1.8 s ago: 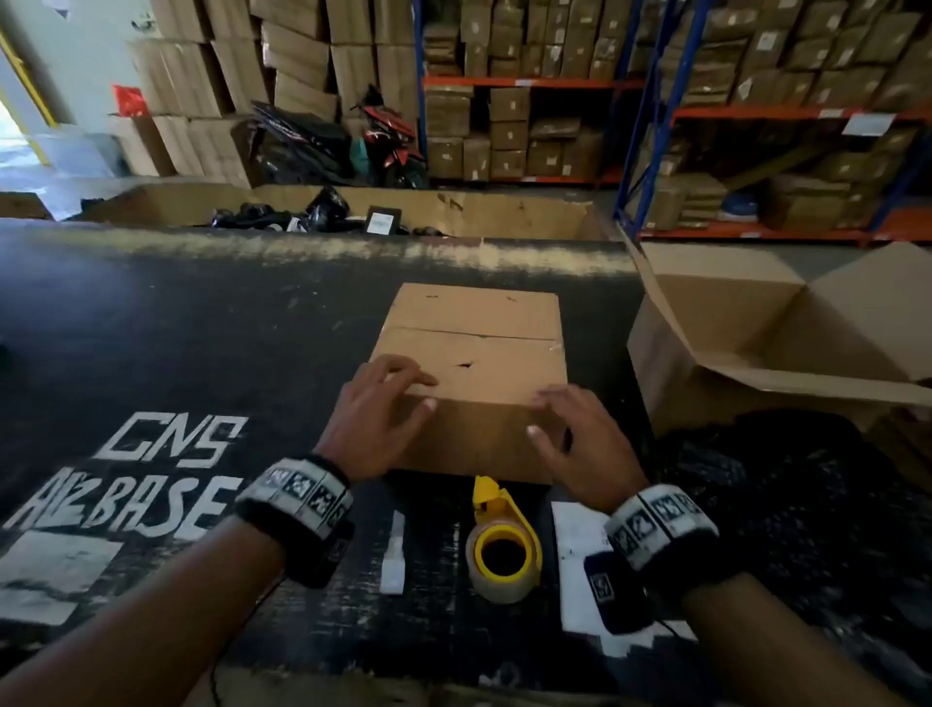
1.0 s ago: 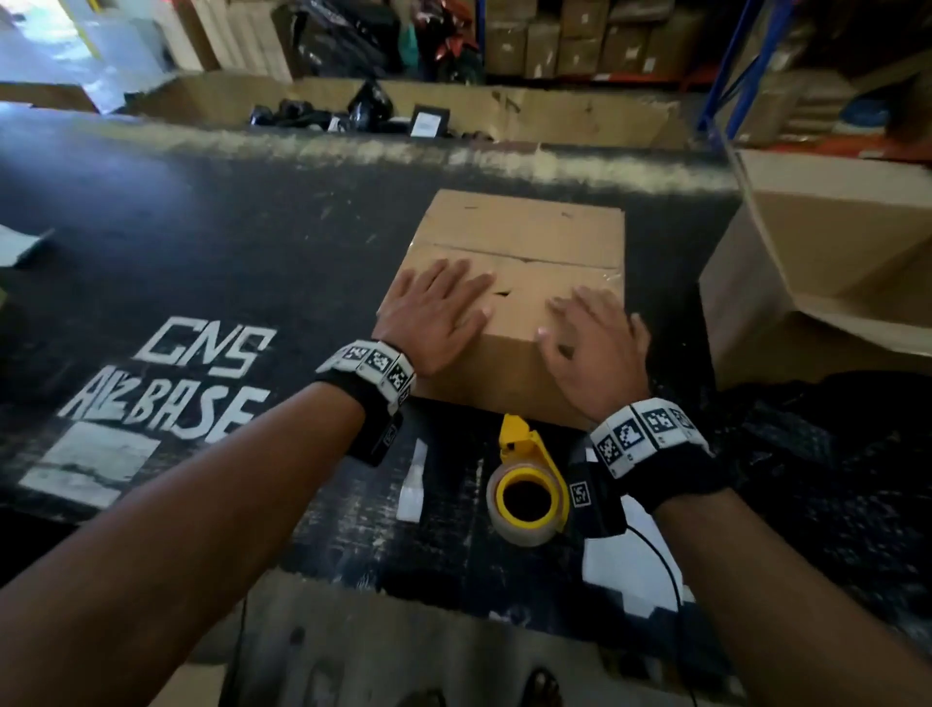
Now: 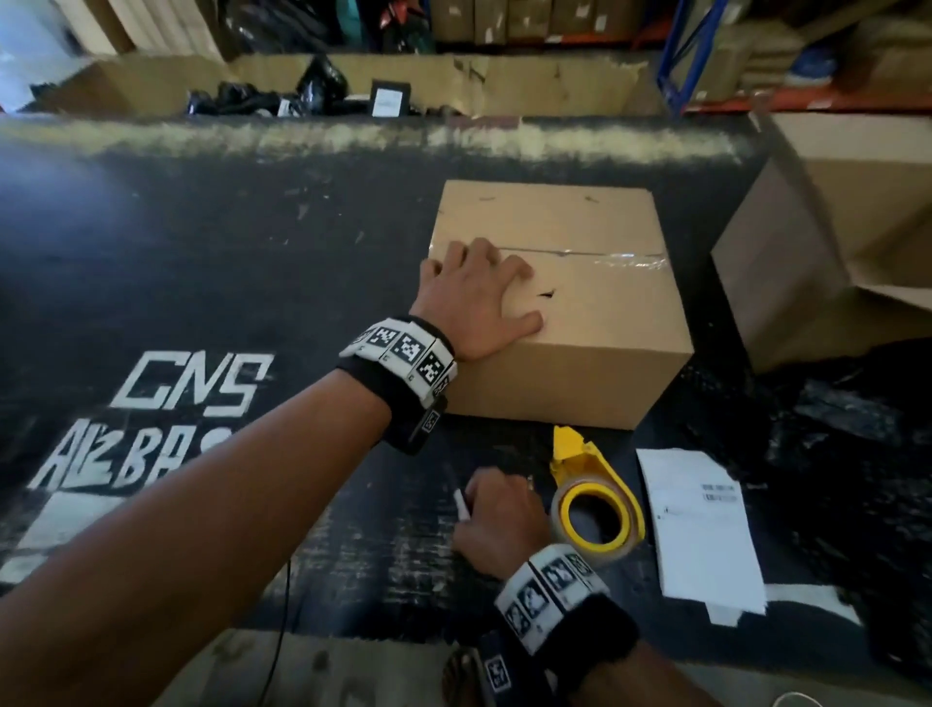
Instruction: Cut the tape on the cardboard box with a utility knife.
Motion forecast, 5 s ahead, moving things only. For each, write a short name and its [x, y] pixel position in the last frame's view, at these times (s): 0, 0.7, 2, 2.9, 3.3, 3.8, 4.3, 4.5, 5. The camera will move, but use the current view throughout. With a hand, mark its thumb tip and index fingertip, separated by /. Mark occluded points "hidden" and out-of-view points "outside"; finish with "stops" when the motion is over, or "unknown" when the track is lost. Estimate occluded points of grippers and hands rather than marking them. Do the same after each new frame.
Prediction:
utility knife with white handle: [462, 506] [625, 249] [706, 256] [698, 261] [696, 261] [684, 267] [689, 270] stops
left hand: [540, 315]/[526, 271] [534, 318]/[523, 255] [688, 327]/[659, 259] [683, 316]/[656, 261] [684, 317]/[657, 262] [686, 312]/[656, 260] [698, 311]/[657, 254] [694, 301]/[656, 253] [689, 308]/[659, 287]
right hand: [458, 514]/[473, 503] [640, 257]/[631, 259] [722, 250]/[710, 239] [711, 254]/[696, 244] [706, 255]/[694, 246] [691, 261]/[676, 253] [702, 263]/[686, 253] [707, 267]/[692, 257] [707, 274]/[691, 262]

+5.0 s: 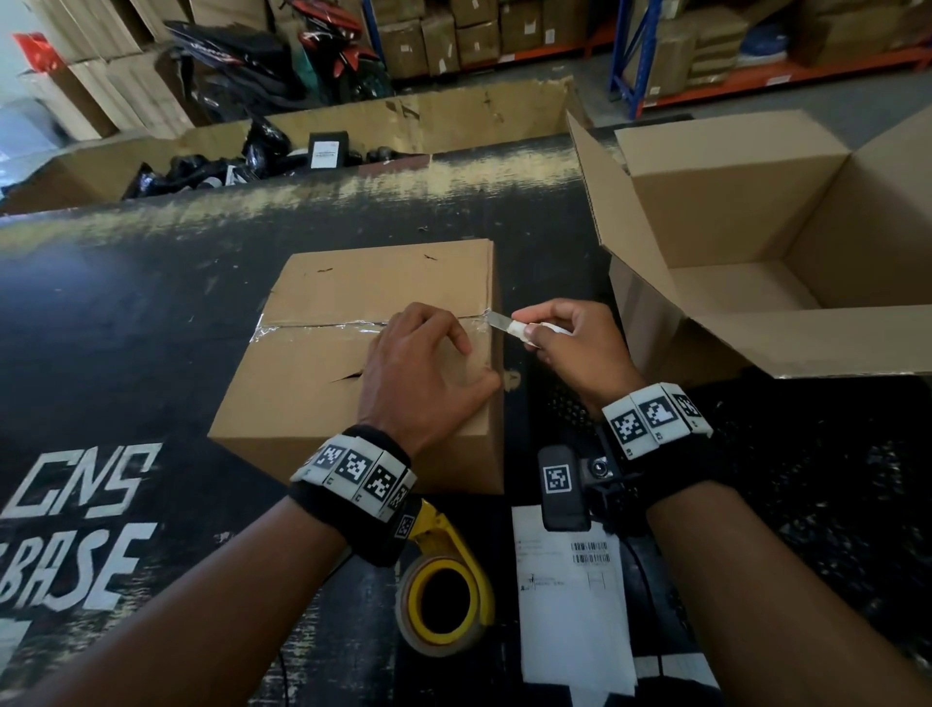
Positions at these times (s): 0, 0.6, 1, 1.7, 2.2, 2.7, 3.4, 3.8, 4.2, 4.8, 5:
small brown cardboard box with a puncture: [373, 361] [370, 361] [369, 362] [378, 379] [347, 373] [328, 364] [319, 352] [300, 362] [311, 359] [322, 361] [323, 363]
utility knife with white handle: [521, 328] [515, 329] [511, 343] [440, 323] [402, 385] [412, 268] [383, 293] [373, 361] [397, 455] [368, 452] [365, 444]
left hand: [494, 373]/[466, 352] [495, 375]/[467, 355] [491, 374]/[465, 353] [319, 383]/[296, 339] [291, 354]/[276, 303] [267, 393]/[243, 355] [234, 391]/[222, 339] [254, 417]/[267, 372] [369, 382]/[368, 360] [389, 379]/[388, 368] [392, 379]/[389, 367]
right hand: [533, 325]/[516, 315] [516, 326]/[507, 314] [510, 339]/[498, 326] [454, 321]/[448, 320] [410, 388]/[412, 395] [411, 270]/[425, 273] [386, 295]/[395, 297] [379, 360]/[384, 363] [394, 454]/[404, 453] [360, 444]/[373, 445] [361, 439]/[373, 440]

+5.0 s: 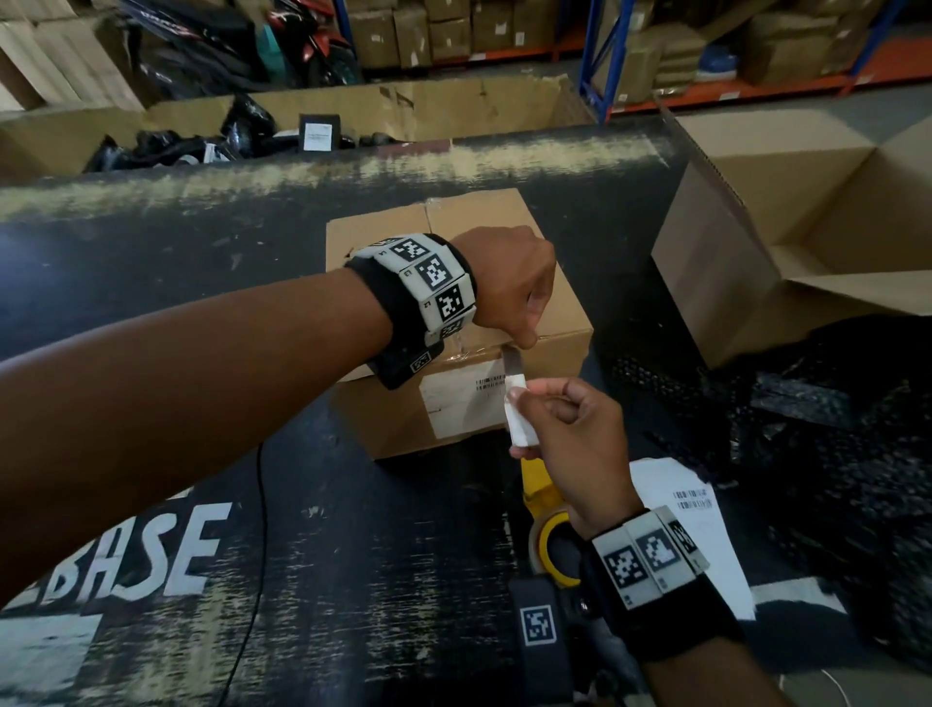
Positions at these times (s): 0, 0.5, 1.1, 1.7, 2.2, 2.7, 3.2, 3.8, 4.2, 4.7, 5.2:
small brown cardboard box with a puncture: [454, 321] [456, 321] [455, 321] [455, 323] [454, 321] [452, 320] [454, 315] [441, 315] [448, 323] [440, 342] [435, 351]
utility knife with white handle: [517, 395] [485, 388] [472, 393] [459, 399] [439, 407] [525, 397] [473, 214] [517, 230] [546, 281] [538, 332] [368, 268]
left hand: [529, 335]/[522, 324] [532, 336]/[522, 323] [531, 336]/[521, 323] [524, 333]/[522, 328] [515, 328]/[510, 322] [425, 367]/[437, 340] [415, 362]/[429, 348] [323, 334]/[344, 319] [318, 301]/[330, 279] [351, 367]/[332, 331] [324, 330]/[318, 309]
right hand: [517, 390]/[522, 392] [481, 373]/[490, 379] [471, 380]/[484, 370] [459, 380]/[470, 373] [438, 395]/[446, 385] [527, 394]/[532, 409] [477, 214]/[488, 219] [525, 233]/[535, 242] [541, 282]/[561, 293] [537, 338]/[556, 351] [363, 272]/[377, 268]

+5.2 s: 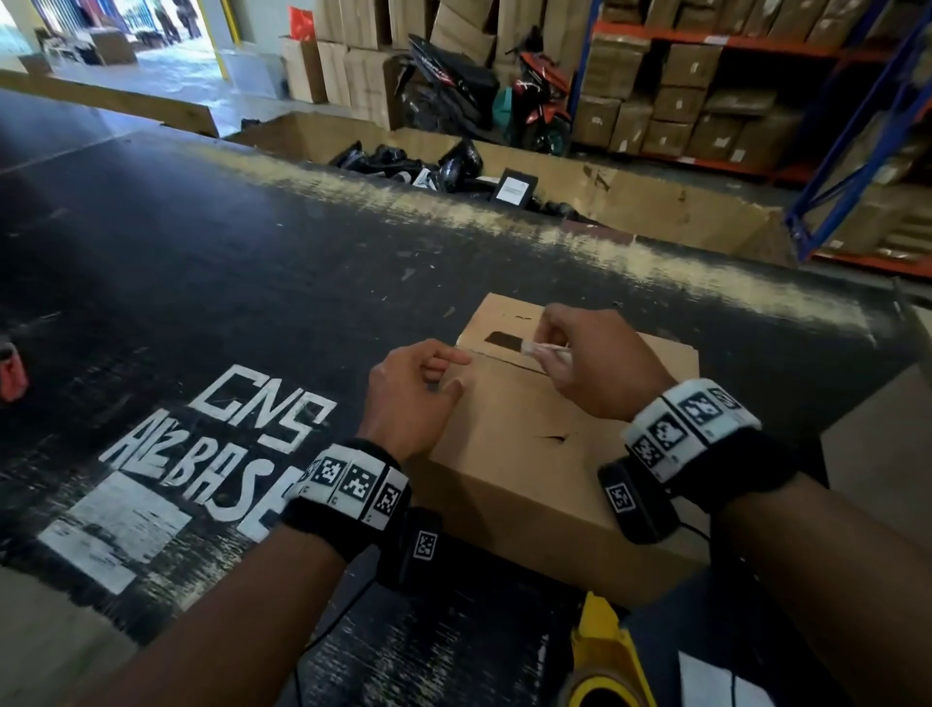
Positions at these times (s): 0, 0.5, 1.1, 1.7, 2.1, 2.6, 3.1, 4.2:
utility knife with white handle: [529, 347] [502, 347] [494, 347] [496, 341] [500, 345] [499, 344] [502, 335] [555, 362]
right hand: [523, 348]/[537, 350] [507, 346]/[512, 344] [504, 345]/[504, 345] [510, 339]/[509, 340] [515, 344]/[513, 346] [513, 342]/[510, 344] [513, 334]/[515, 336] [563, 359]/[561, 364]

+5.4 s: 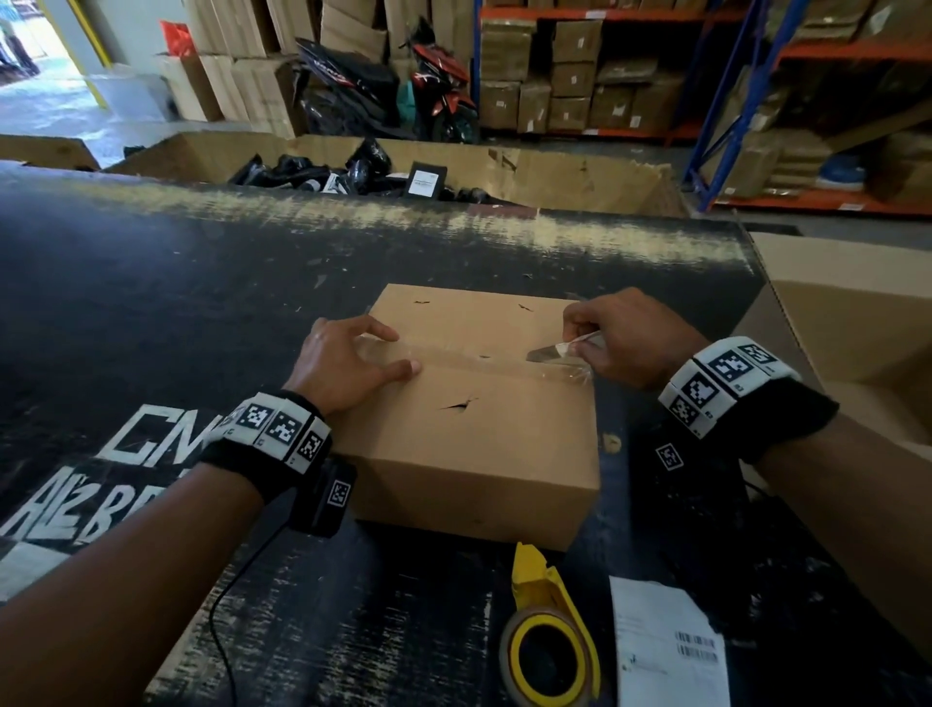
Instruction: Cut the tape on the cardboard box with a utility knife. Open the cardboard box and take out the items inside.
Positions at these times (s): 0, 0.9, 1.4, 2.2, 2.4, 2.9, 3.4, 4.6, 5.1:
small brown cardboard box with a puncture: [466, 413] [475, 414] [462, 412] [467, 420] [467, 420] [467, 420] [460, 424] [493, 438] [490, 416]
utility knife with white handle: [562, 348] [628, 358] [646, 416] [555, 603] [477, 637] [386, 638] stops
left hand: [419, 363]/[397, 340] [513, 380]/[490, 343] [540, 398]/[542, 337] [487, 435]/[469, 380] [442, 438]/[436, 385] [398, 465]/[401, 403] [369, 440]/[336, 374] [363, 517]/[380, 445] [380, 474]/[386, 428]
right hand: [575, 347]/[576, 351] [633, 361]/[632, 364] [655, 422]/[652, 431] [557, 610]/[577, 625] [479, 644]/[491, 655] [392, 632]/[405, 618] [549, 460]/[614, 427] [584, 542]/[579, 450] [579, 526]/[583, 470]

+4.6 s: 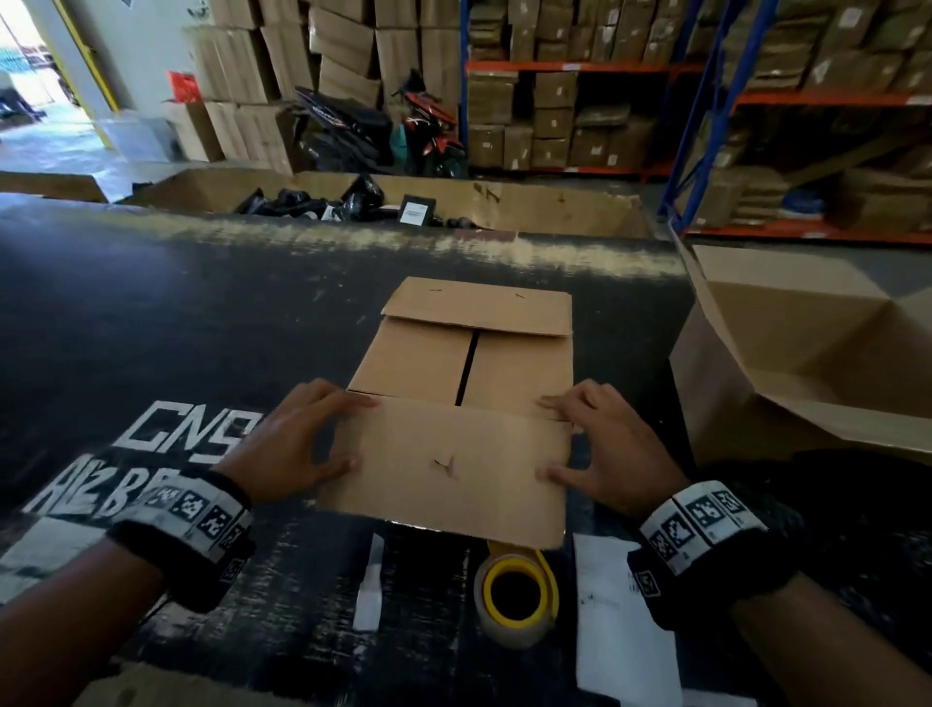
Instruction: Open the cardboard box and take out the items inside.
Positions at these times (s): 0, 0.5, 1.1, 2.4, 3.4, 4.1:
small brown cardboard box with a puncture: [466, 401] [464, 385] [454, 386] [474, 377] [464, 379] [468, 386]
left hand: [357, 466]/[371, 406] [372, 436]/[377, 397] [387, 372]/[399, 345] [469, 332]/[482, 297] [324, 366]/[349, 337] [363, 353]/[362, 333]
right hand: [539, 477]/[535, 406] [537, 472]/[540, 425] [539, 390]/[543, 375] [500, 334]/[494, 312] [617, 391]/[625, 374] [559, 401]/[574, 376]

